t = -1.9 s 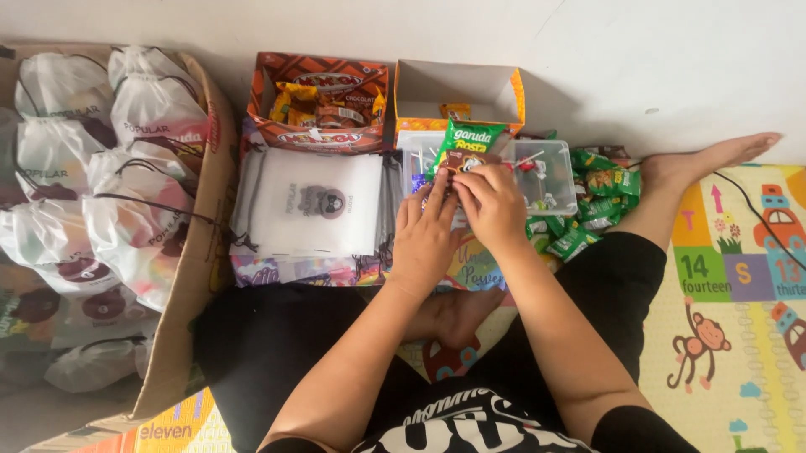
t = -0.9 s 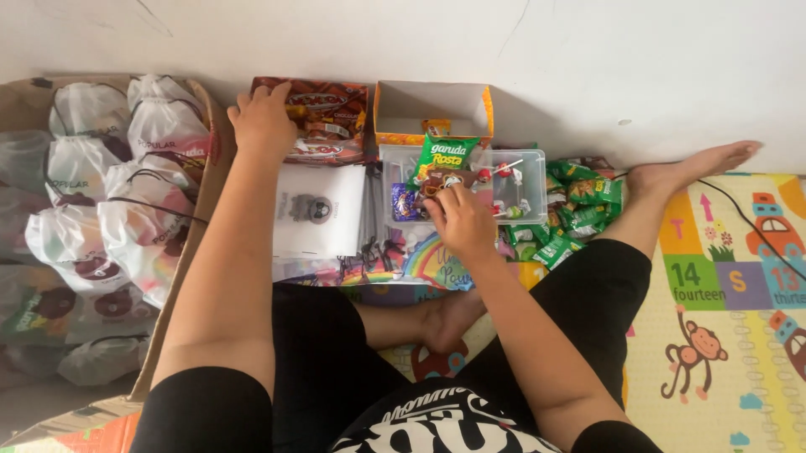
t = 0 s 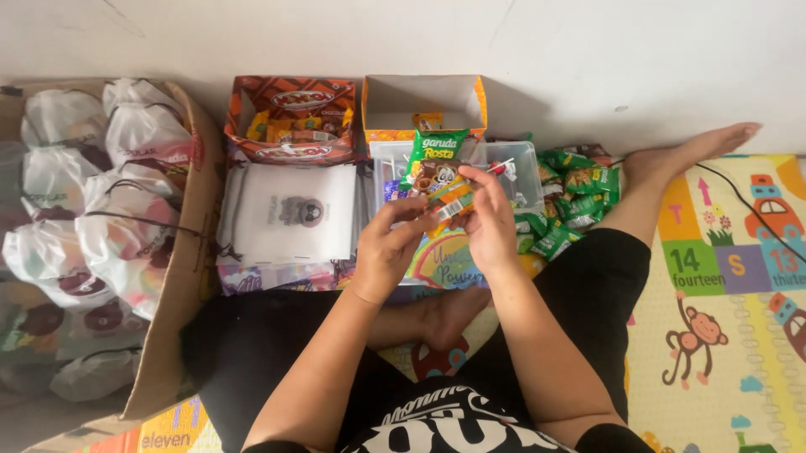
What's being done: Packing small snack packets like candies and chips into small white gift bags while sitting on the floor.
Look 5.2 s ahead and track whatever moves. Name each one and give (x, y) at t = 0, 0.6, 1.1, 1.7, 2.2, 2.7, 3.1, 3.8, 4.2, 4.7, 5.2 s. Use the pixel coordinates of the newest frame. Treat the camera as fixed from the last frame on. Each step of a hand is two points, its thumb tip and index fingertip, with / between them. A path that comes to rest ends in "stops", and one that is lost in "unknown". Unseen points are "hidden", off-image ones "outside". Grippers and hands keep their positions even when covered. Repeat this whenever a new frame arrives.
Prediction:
green Garuda Rosta snack packet: (436, 154) (436, 154) (436, 154) (436, 154) (436, 154) (436, 154) (436, 154) (436, 154) (433, 164) (441, 173) (468, 162)
yellow Momogi snack packet: (450, 203) (434, 209) (435, 205) (431, 211) stops
white drawstring gift bag with bear print: (297, 211) (297, 211) (297, 211) (297, 219) (398, 229) (383, 214) (388, 225) (381, 231) (362, 235) stops
left hand: (421, 217)/(439, 218) (416, 212)/(412, 209) (371, 211)/(347, 190) (364, 215)/(356, 214) (352, 198)/(358, 204) (317, 190)/(314, 189) (415, 221)/(399, 198) (395, 219)/(400, 214) (395, 218)/(403, 206) (399, 222)/(401, 195) (398, 221)/(399, 190)
right hand: (479, 191)/(463, 170) (466, 206)/(466, 231) (460, 205)/(472, 207) (463, 207)/(477, 183) (462, 216)/(448, 188) (455, 216)/(466, 194) (433, 228)/(440, 213) (449, 207)/(446, 199) (449, 161)/(447, 138) (448, 181)/(456, 165) (484, 174)/(506, 163)

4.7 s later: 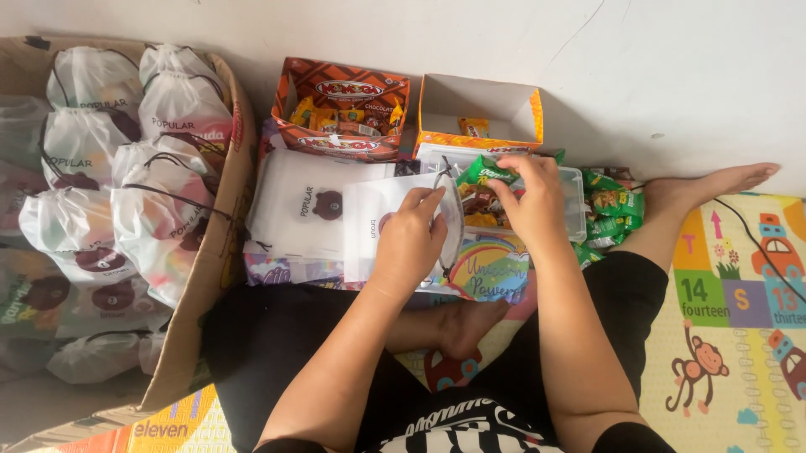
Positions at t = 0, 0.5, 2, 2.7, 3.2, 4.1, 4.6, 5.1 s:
green Garuda Rosta snack packet: (489, 174) (529, 167) (432, 190) (446, 198) (331, 144) (390, 164) (400, 167) (409, 168)
brown panda snack packet: (479, 200) (479, 200) (479, 200) (479, 200) (479, 200) (536, 183) (571, 173) (512, 176)
white drawstring gift bag with bear print: (398, 226) (401, 227) (457, 209) (477, 223) (380, 145) (432, 177) (441, 183) (446, 187)
left hand: (438, 218)/(442, 190) (437, 217)/(441, 185) (494, 254)/(496, 217) (469, 223)/(410, 154) (329, 151)/(307, 141) (414, 192)/(371, 152) (420, 201)/(380, 155) (444, 199)/(389, 154)
right hand: (488, 182)/(500, 167) (536, 181)/(559, 172) (476, 238)/(470, 213) (480, 226)/(474, 194) (499, 201)/(507, 183) (501, 181)/(505, 191) (580, 193)/(590, 183) (531, 214)/(540, 185)

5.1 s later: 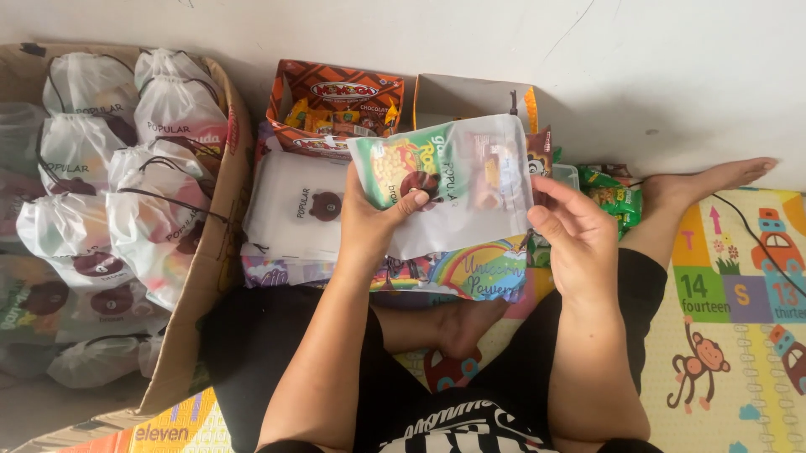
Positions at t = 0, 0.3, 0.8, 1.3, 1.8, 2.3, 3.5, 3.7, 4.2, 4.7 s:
green Garuda Rosta snack packet: (405, 167) (407, 169) (433, 181) (439, 181) (442, 179) (447, 193) (365, 157) (367, 155) (399, 165) (430, 185)
brown panda snack packet: (506, 174) (477, 193) (445, 209) (448, 220) (448, 216) (450, 231) (388, 182) (390, 180) (407, 199) (434, 227)
yellow Momogi snack packet: hidden hidden hidden hidden hidden hidden (484, 214) (525, 188) (570, 178) (502, 225)
white drawstring gift bag with bear print: (443, 186) (452, 192) (464, 201) (467, 205) (472, 206) (467, 216) (413, 160) (412, 160) (436, 184) (465, 215)
left hand: (441, 198)/(385, 154) (445, 203)/(386, 151) (460, 238)/(412, 159) (466, 244)/(412, 153) (454, 241)/(403, 143) (442, 265)/(430, 188) (380, 180)/(368, 174) (383, 180)/(371, 172) (407, 198)/(397, 177) (432, 235)/(422, 191)
right hand: (529, 211)/(537, 182) (496, 236)/(498, 215) (486, 249)/(479, 234) (490, 258)/(486, 227) (480, 246)/(485, 247) (492, 269)/(484, 243) (480, 218)/(504, 205) (523, 190)/(540, 180) (572, 198)/(609, 167) (510, 241)/(521, 210)

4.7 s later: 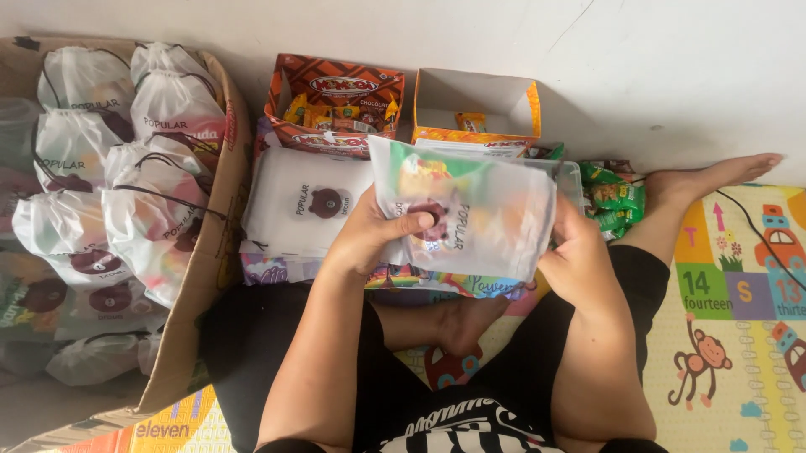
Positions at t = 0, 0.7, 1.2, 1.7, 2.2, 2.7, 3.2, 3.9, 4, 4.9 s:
green Garuda Rosta snack packet: (431, 180) (392, 157) (318, 143) (343, 197) (345, 167) (370, 161) (412, 160) (447, 158) (441, 167) hidden
brown panda snack packet: (435, 223) (401, 197) hidden hidden hidden hidden hidden hidden hidden hidden
yellow Momogi snack packet: (504, 220) (431, 195) (385, 180) (378, 247) (398, 235) hidden hidden hidden hidden hidden
white drawstring gift bag with bear print: (466, 210) (424, 175) (368, 158) (383, 244) (390, 218) (413, 198) (440, 182) (489, 164) (492, 174) (463, 195)
green lollipop: hidden hidden (493, 182) (493, 182) (502, 180) (512, 178) (516, 180) (524, 184) (521, 188) hidden
left hand: (432, 231)/(422, 186) (404, 210)/(388, 178) (316, 191)/(332, 155) (320, 215)/(334, 172) (335, 216)/(350, 170) (365, 207)/(371, 182) (408, 193)/(402, 198) (440, 192)/(379, 143) (439, 192)/(374, 136) (350, 163)/(361, 173)
right hand: (512, 237)/(523, 205) (531, 166)/(521, 161) (474, 115)/(471, 108) (477, 99)/(478, 98) (487, 205)/(484, 184) (510, 185)/(512, 170) (489, 217)/(473, 206) (547, 166)/(543, 146) (534, 174)/(532, 157) (628, 199)/(586, 158)

